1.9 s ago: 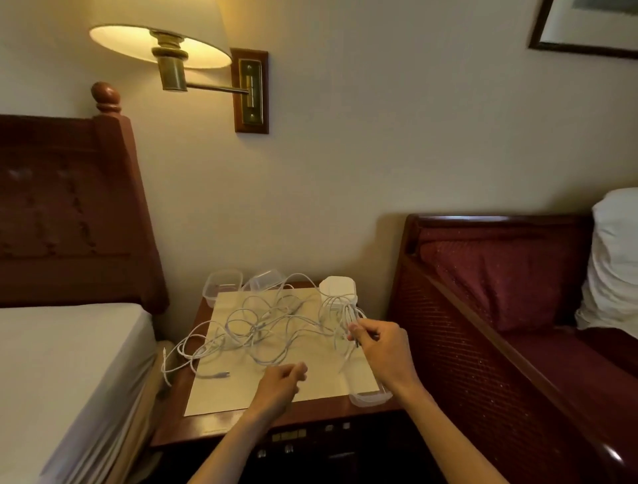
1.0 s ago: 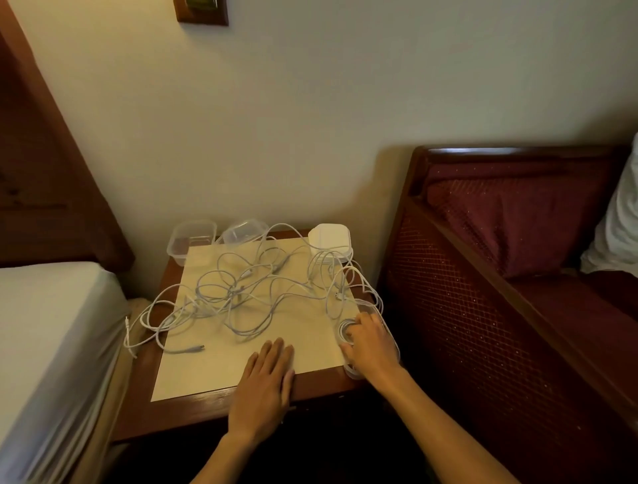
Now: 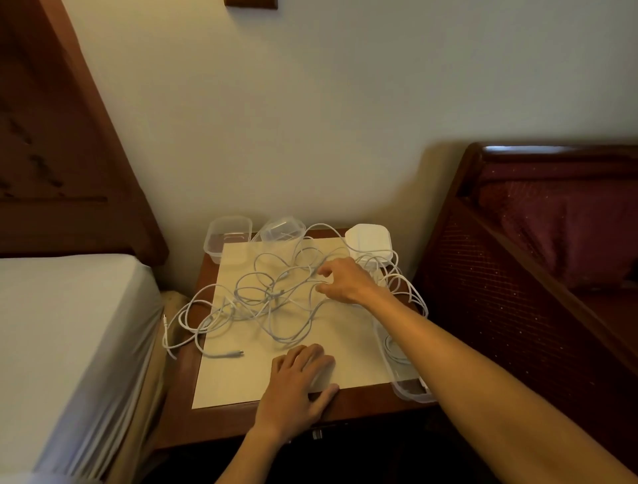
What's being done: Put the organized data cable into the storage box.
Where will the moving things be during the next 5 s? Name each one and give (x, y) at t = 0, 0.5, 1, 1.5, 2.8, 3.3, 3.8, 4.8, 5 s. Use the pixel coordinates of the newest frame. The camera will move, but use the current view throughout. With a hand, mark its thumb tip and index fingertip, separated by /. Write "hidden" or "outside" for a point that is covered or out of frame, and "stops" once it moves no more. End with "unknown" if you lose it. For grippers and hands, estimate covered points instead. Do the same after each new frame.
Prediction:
white data cable: (319, 226) (319, 223) (316, 185) (324, 138) (368, 187) (292, 120) (331, 160) (346, 166) (401, 198)
left hand: (338, 383)/(335, 360) (338, 381)/(335, 358) (325, 333)/(319, 340) (294, 126)/(309, 127) (238, 155)/(237, 127) (150, 105)/(169, 110) (317, 174)/(337, 180) (281, 270)/(261, 304) (362, 261)/(318, 307)
right hand: (316, 286)/(317, 278) (340, 244)/(327, 240) (351, 193)/(345, 191) (348, 191)/(338, 177) (370, 157)/(384, 165) (385, 155)/(414, 180) (337, 119)/(368, 171) (414, 99)/(409, 115) (362, 128)/(338, 161)

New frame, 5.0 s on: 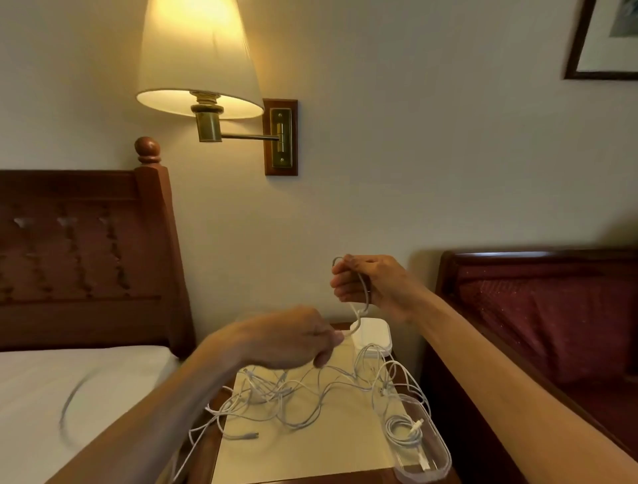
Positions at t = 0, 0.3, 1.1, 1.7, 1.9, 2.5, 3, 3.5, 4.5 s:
white data cable: (365, 294) (354, 297) (339, 263) (342, 193) (341, 205) (343, 225) (344, 212) (332, 202) (339, 228)
left hand: (345, 331)/(320, 362) (345, 271)/(326, 294) (289, 299)/(294, 325) (296, 276)/(300, 290) (298, 273)/(294, 290) (329, 219)/(331, 224) (322, 193)/(325, 203) (312, 179)/(311, 205) (333, 192)/(312, 209)
right hand: (344, 256)/(331, 274) (338, 269)/(326, 289) (366, 240)/(369, 251) (370, 165)/(370, 172) (365, 183)/(361, 194) (338, 201)/(330, 227) (334, 182)/(321, 208) (348, 171)/(350, 178) (341, 191)/(334, 215)

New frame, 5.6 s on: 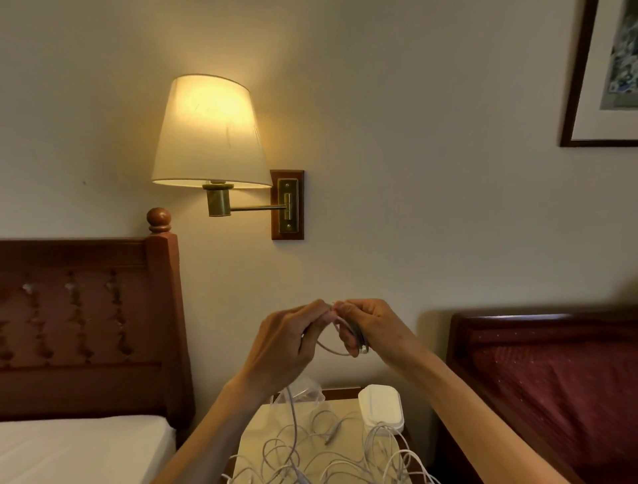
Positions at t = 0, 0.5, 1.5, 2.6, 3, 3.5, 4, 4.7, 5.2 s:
white data cable: (345, 334) (345, 328) (333, 349) (358, 294) (346, 318) (337, 328) (339, 324) (340, 316) (336, 327)
left hand: (331, 314)/(331, 323) (324, 299)/(326, 315) (316, 323)/(315, 347) (277, 342)/(283, 342) (348, 319)/(342, 335) (306, 303)/(318, 296) (323, 309)/(335, 308) (327, 338)/(321, 276) (320, 320)/(336, 308)
right hand: (339, 300)/(331, 329) (352, 292)/(348, 313) (331, 323)/(328, 350) (370, 267)/(365, 279) (341, 289)/(334, 312) (336, 289)/(333, 322) (343, 281)/(340, 310) (348, 271)/(344, 300) (334, 283)/(333, 309)

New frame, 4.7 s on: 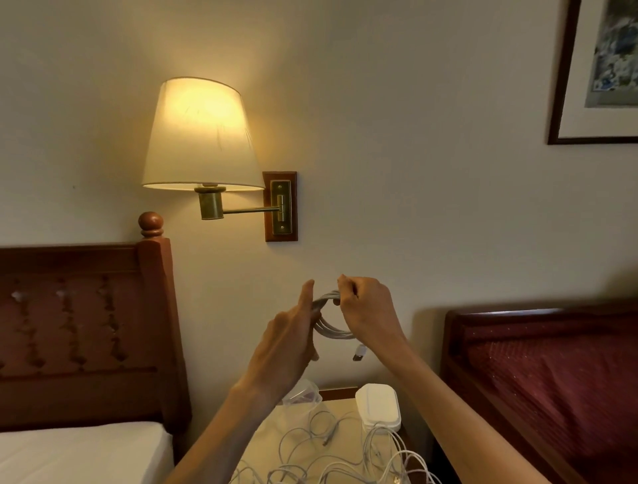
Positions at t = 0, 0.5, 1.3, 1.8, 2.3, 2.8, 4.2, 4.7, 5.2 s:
white data cable: (334, 316) (331, 327) (318, 321) (319, 318) (312, 317) (312, 346) outside outside outside
left hand: (322, 339)/(315, 277) (315, 321)/(330, 308) (298, 292)/(305, 326) (298, 291)/(308, 327) (286, 287)/(298, 320) (289, 317)/(295, 342) outside stops
right hand: (341, 271)/(338, 300) (328, 283)/(327, 309) (339, 312)/(339, 317) (326, 316)/(334, 313) (318, 347)/(332, 293) (343, 359)/(333, 333) outside outside outside

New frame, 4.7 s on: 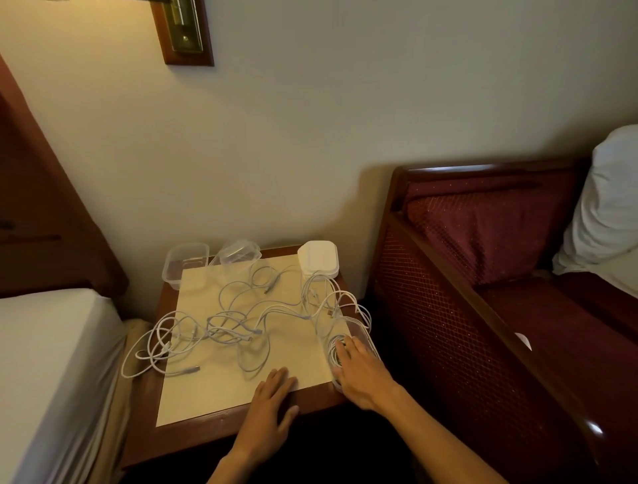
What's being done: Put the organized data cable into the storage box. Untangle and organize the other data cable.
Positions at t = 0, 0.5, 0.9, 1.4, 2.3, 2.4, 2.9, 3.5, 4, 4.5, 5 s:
clear plastic storage box: (238, 253) (238, 253) (238, 253) (238, 253) (245, 270) (242, 311) (276, 373) (296, 375) stops
tangle of white cables: (244, 324) (244, 324) (244, 324) (244, 324) (244, 324) (244, 324) (244, 324) (244, 324) (266, 308) (252, 280) (257, 293)
left hand: (297, 403)/(296, 372) (297, 405)/(296, 372) (298, 404)/(297, 373) (238, 267)/(239, 265) (229, 261)/(238, 263) (247, 285)/(240, 284) (249, 359)/(252, 354) (270, 369)/(274, 377) (260, 326)/(269, 305) (245, 280)/(245, 280) (255, 313)/(259, 306)
right hand: (332, 372)/(338, 347) (314, 376)/(340, 336) (331, 361)/(336, 334) (272, 290)/(262, 288) (257, 292)/(250, 284) (259, 336)/(252, 328) (334, 352)/(336, 333) (338, 343)/(334, 330) (289, 314)/(292, 308) (278, 264)/(277, 259) (308, 291)/(321, 300)

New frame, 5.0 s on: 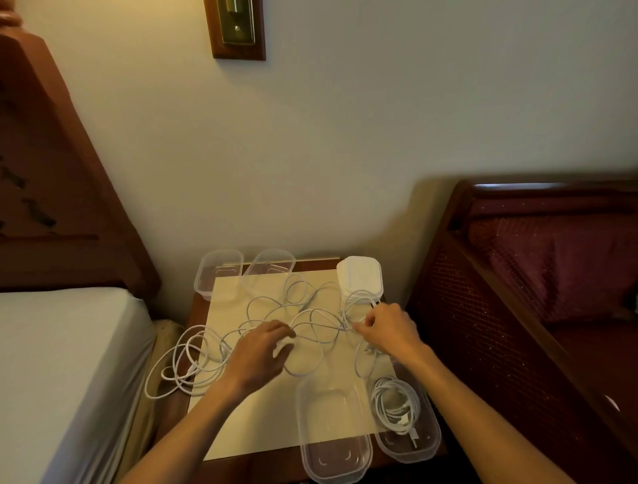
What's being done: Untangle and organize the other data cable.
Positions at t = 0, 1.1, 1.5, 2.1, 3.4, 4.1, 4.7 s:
white data cable: hidden (316, 309) (294, 269) (293, 203) (331, 154) (277, 62) (335, 67)
tangle of white cables: (299, 331) (278, 329) (269, 358) stops
left hand: (292, 344)/(296, 335) (298, 352)/(294, 357) (290, 287)/(293, 274) (199, 206)/(213, 171) (335, 255)/(279, 302) outside/(254, 42) (303, 251)/(261, 290)
right hand: (352, 323)/(367, 335) (320, 323)/(321, 316) (302, 265)/(299, 266) (320, 164)/(315, 166) (357, 36)/(325, 66) outside outside/(314, 1)

